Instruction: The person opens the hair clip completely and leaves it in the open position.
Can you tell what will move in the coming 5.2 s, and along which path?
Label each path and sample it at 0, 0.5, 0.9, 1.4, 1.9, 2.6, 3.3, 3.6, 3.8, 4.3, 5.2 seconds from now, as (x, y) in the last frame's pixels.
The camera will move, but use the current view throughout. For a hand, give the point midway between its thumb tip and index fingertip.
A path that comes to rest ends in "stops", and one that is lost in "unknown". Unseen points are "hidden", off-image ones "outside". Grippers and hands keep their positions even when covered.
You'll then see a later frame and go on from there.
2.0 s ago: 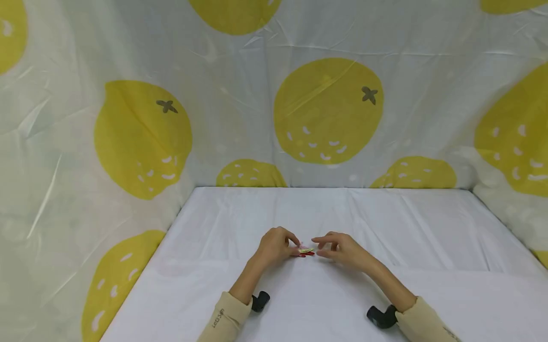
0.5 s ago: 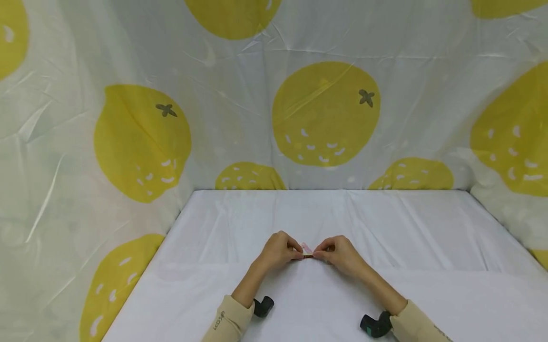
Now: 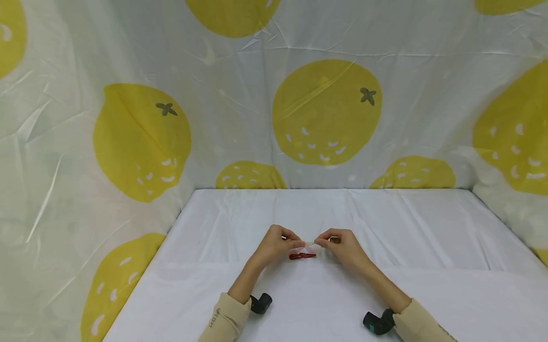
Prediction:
light green hair clip: (310, 243) (308, 239) (309, 235) (313, 234) (309, 236) (307, 210) stops
left hand: (298, 246) (295, 244) (296, 240) (302, 244) (296, 240) (297, 212) (298, 210) (298, 212) (298, 211) (288, 221) (298, 245)
right hand: (311, 244) (309, 242) (310, 238) (311, 238) (309, 238) (309, 212) (311, 211) (310, 212) (311, 212) (311, 212) (307, 251)

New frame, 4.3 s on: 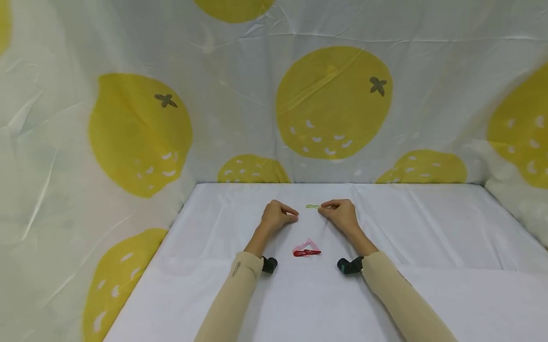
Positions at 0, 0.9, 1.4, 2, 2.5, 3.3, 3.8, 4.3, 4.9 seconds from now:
pink hair clip: (313, 244) (312, 246) (311, 244) (313, 237) (313, 235) (315, 228) (316, 229) (315, 231) (317, 234)
left hand: (292, 218) (302, 243) (298, 247) (303, 233) (302, 231) (304, 231) (306, 232) (305, 235) (309, 244)
right hand: (315, 209) (311, 250) (315, 247) (312, 243) (313, 237) (316, 232) stops

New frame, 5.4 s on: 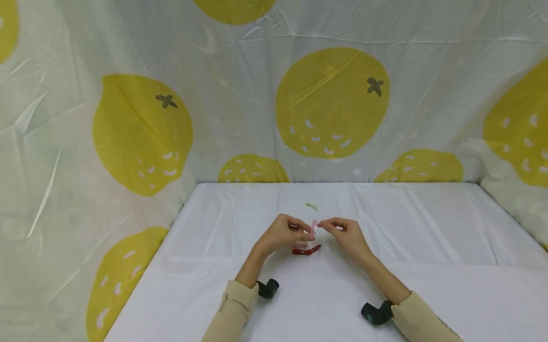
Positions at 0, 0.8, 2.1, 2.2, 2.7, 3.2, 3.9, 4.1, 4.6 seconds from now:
pink hair clip: (313, 227) (312, 232) (308, 212) (309, 211) stops
left hand: (308, 239) (307, 228) (298, 212) (298, 210) (301, 207) (301, 207) (299, 213) (297, 224) (299, 244)
right hand: (315, 226) (310, 238) (309, 216) (309, 215) (312, 211) (313, 210) (314, 214) (314, 227) (313, 246)

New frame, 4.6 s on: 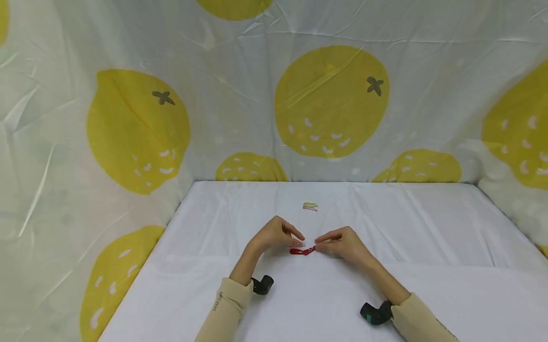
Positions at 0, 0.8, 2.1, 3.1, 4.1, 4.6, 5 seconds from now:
red hair clip: (311, 250) (309, 242) (309, 224) stops
left hand: (297, 244) (299, 244) (299, 225) stops
right hand: (311, 246) (313, 246) (311, 229) stops

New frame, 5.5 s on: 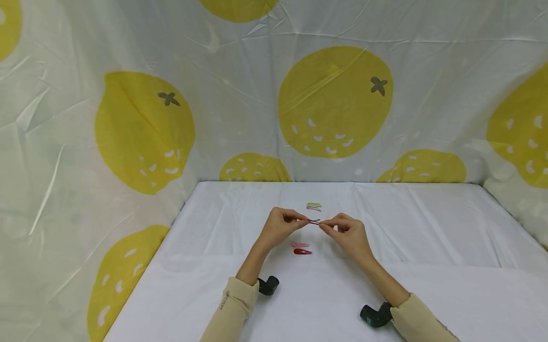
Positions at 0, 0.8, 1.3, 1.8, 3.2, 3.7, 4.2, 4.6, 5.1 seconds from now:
red hair clip: (314, 221) (311, 214) stops
pink hair clip: (300, 244) (300, 244) (300, 244) (300, 244) (300, 244) (304, 243) (306, 240) (308, 234) (308, 234)
left hand: (303, 223) (300, 213) (302, 210) (302, 210) (288, 245) (292, 243) (295, 240) stops
right hand: (316, 227) (313, 217) (314, 214) (314, 213) (305, 244) (305, 246) (307, 243) (309, 236) (309, 237)

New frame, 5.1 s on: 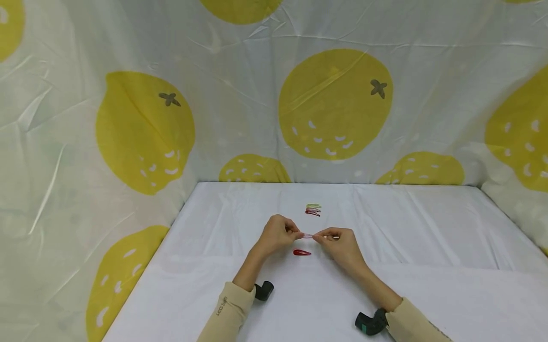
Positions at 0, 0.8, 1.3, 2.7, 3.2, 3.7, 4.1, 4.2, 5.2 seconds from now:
pink hair clip: (308, 236) (309, 236) (309, 233) (309, 232) (310, 223) (312, 216) stops
left hand: (295, 238) (297, 237) (298, 236) (298, 233) (299, 224) (300, 216) (300, 215) (300, 215) (287, 228)
right hand: (309, 239) (310, 240) (309, 236) (310, 236) (312, 226) (313, 218) (313, 219) (313, 219) (316, 223)

